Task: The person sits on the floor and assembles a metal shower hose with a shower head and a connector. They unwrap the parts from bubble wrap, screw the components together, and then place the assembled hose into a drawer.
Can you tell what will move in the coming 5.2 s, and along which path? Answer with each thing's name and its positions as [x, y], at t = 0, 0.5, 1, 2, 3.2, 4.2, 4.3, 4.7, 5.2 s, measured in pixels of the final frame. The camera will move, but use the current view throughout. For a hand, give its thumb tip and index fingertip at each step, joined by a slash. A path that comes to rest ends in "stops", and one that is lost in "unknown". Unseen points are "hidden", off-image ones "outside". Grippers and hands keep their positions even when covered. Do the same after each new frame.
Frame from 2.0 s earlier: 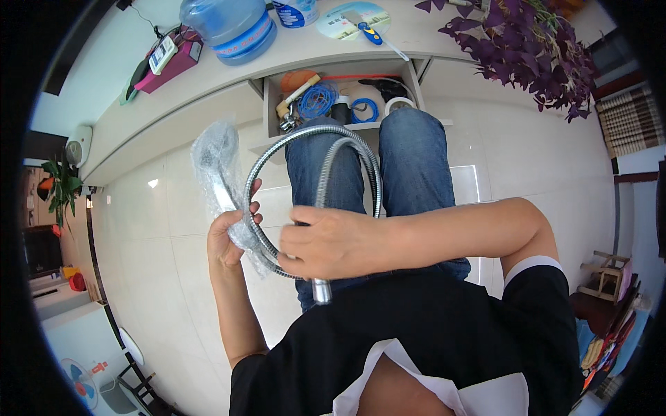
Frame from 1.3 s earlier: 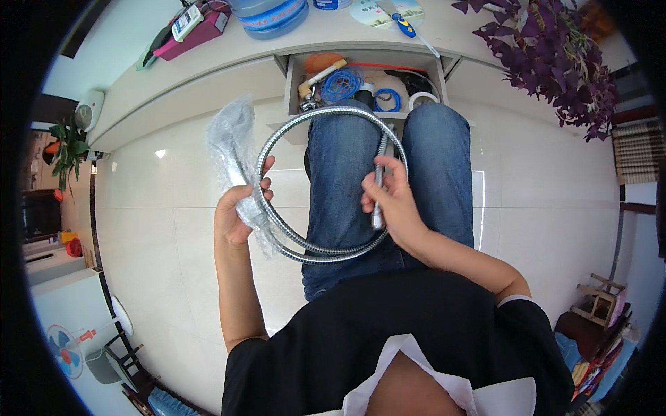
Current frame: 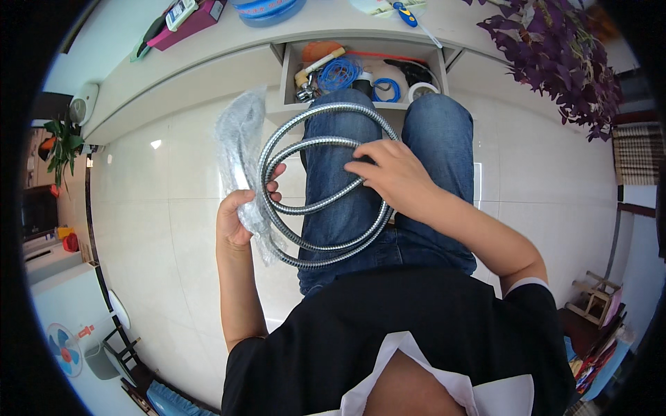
bubble-wrapped shower head with metal hose: [253, 182] [251, 199] [244, 181] [297, 148] [337, 137] [421, 142] [425, 136] [361, 79] [293, 38]
left hand: [251, 194]/[270, 163] [247, 217]/[261, 189] [250, 186]/[257, 151] [292, 187]/[292, 149] [333, 153]/[324, 126] [409, 155]/[405, 128] [411, 145]/[407, 117] [323, 70]/[307, 54] [250, 74]/[237, 60]
right hand: [369, 182]/[357, 165] [375, 213]/[380, 195] [393, 160]/[395, 152] [386, 174]/[386, 174] [389, 111]/[371, 115] [463, 145]/[424, 130] [452, 131]/[417, 120] [364, 53]/[352, 58] [299, 26]/[292, 40]

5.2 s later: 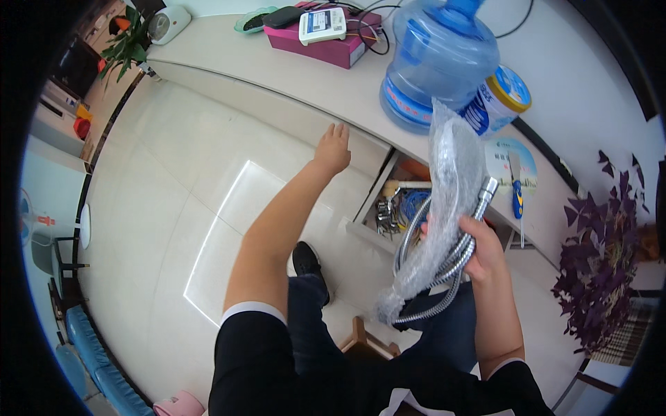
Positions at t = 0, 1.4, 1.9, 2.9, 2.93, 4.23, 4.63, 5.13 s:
bubble-wrapped shower head with metal hose: [445, 213] [342, 122] [295, 136] [309, 149] [310, 149] [339, 138] [339, 138] hidden
grey drawer with green case and yellow-green cord: [328, 135] [298, 161] [298, 161] [298, 161] [298, 161] [300, 143] [318, 131] [324, 124]
left hand: [352, 154]/[348, 128] [308, 184]/[308, 179] [270, 150]/[285, 150] [305, 172]/[302, 169] [309, 181]/[303, 176] [290, 161]/[291, 163] [302, 107]/[318, 122] [307, 95]/[331, 107]
right hand: [463, 216]/[438, 206] [354, 116]/[337, 120] [302, 133]/[305, 130] [342, 169]/[341, 156] [348, 176]/[346, 165] [476, 280]/[477, 282] [476, 282]/[473, 288] [479, 283]/[475, 289]

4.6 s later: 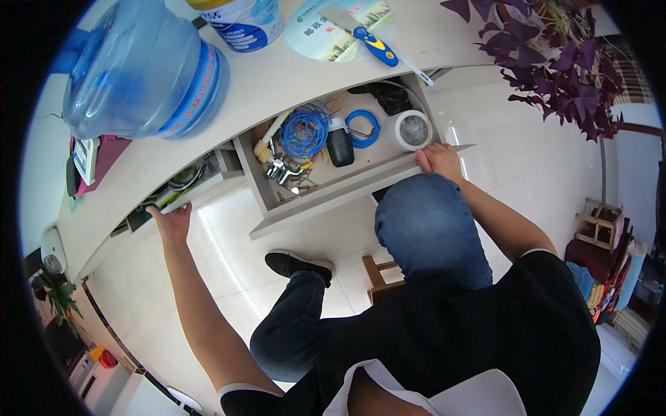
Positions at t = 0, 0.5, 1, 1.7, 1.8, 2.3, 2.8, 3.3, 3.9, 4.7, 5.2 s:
chrome faucet with white and beige pipe: [265, 144] [265, 144] [265, 144] [265, 144] [265, 144] [263, 148] [274, 150] [262, 140] [163, 230] [178, 224] [176, 228]
coil of blue wire: [304, 133] [304, 133] [304, 133] [305, 132] [308, 132] [315, 143] stops
left hand: [147, 206]/[169, 190] [138, 196]/[161, 172] [214, 199]/[208, 197] [248, 242]/[242, 222] [248, 244]/[243, 224] [257, 246]/[250, 225] [248, 248]/[241, 227] [222, 232]/[215, 215] [153, 253]/[184, 249] [157, 253]/[192, 256] [158, 253]/[191, 251]
right hand: [419, 153]/[423, 159] [422, 153]/[425, 159] [403, 149]/[406, 145] [327, 143]/[315, 141] [331, 145]/[318, 141] [288, 133]/[272, 128] [303, 141]/[303, 129] [312, 135]/[307, 120] [214, 189]/[236, 200] [232, 196]/[250, 202] [226, 213]/[249, 202]

